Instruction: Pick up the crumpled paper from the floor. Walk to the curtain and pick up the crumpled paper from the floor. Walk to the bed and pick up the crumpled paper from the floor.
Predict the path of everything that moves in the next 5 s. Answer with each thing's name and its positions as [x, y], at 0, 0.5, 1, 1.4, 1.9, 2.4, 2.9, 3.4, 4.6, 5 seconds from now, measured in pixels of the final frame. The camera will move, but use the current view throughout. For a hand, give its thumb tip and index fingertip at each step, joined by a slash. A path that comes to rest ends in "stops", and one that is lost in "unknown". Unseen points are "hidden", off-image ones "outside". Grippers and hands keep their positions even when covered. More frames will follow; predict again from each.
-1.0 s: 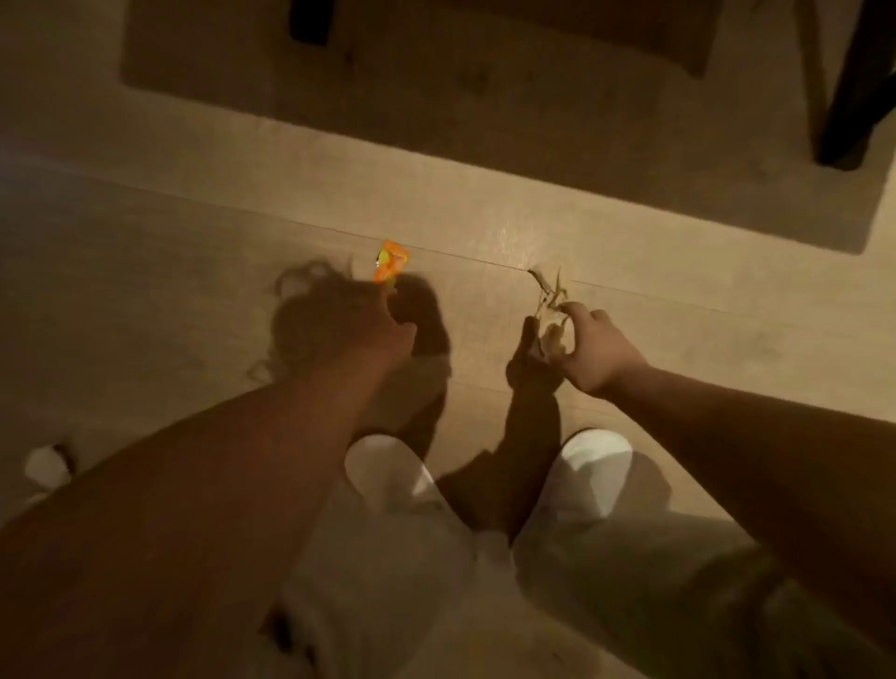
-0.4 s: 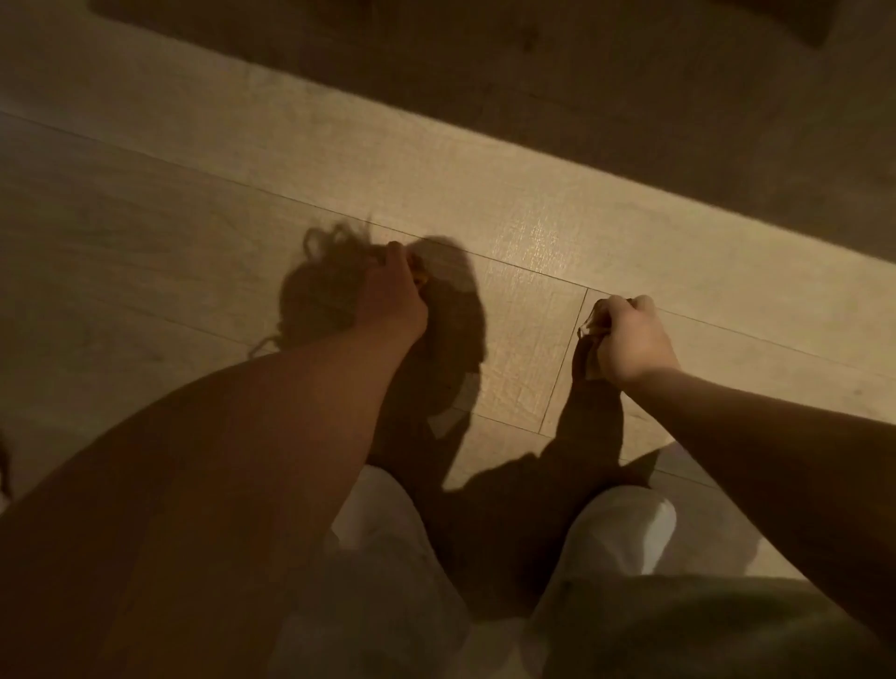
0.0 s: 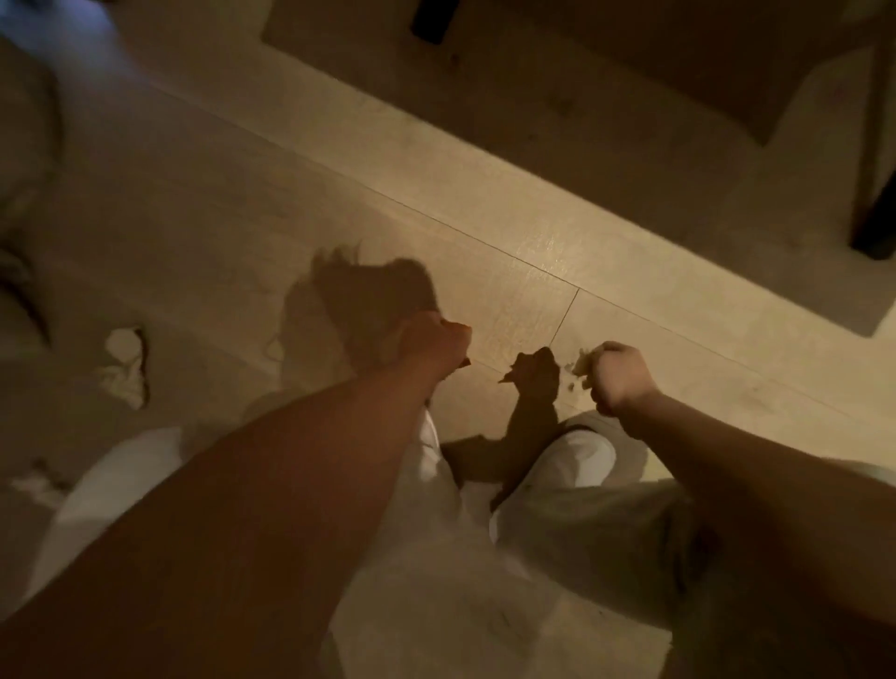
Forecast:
long crumpled beige paper: [39, 486] [39, 486] [39, 486] [39, 486] [39, 486] [56, 484] outside outside outside outside
wide crumpled beige paper: [123, 367] [123, 367] [123, 367] [123, 367] [123, 367] [135, 374] outside outside outside outside

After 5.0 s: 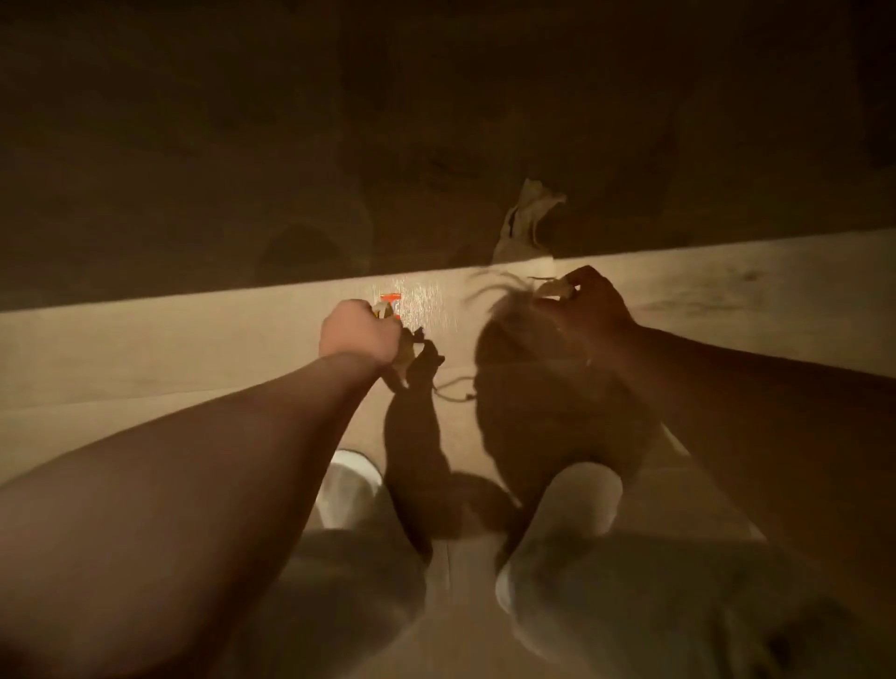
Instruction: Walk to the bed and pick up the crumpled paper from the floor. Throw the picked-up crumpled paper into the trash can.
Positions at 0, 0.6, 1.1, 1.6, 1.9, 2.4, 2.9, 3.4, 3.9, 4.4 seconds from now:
long crumpled beige paper: [399, 343] [394, 322] [417, 379] hidden hidden hidden hidden hidden outside outside
wide crumpled beige paper: [556, 290] [523, 260] hidden hidden hidden hidden hidden hidden hidden hidden
small red-orange wrapper: [391, 301] [385, 299] [411, 339] hidden hidden hidden hidden hidden outside hidden
crumpled beige paper: [528, 227] [526, 221] [525, 316] hidden hidden hidden hidden hidden outside outside
left hand: [389, 319]/[381, 330] [389, 314]/[372, 310] [406, 363]/[407, 360] unknown
right hand: [528, 301]/[552, 291] [515, 266]/[532, 246] [523, 310]/[534, 324] unknown

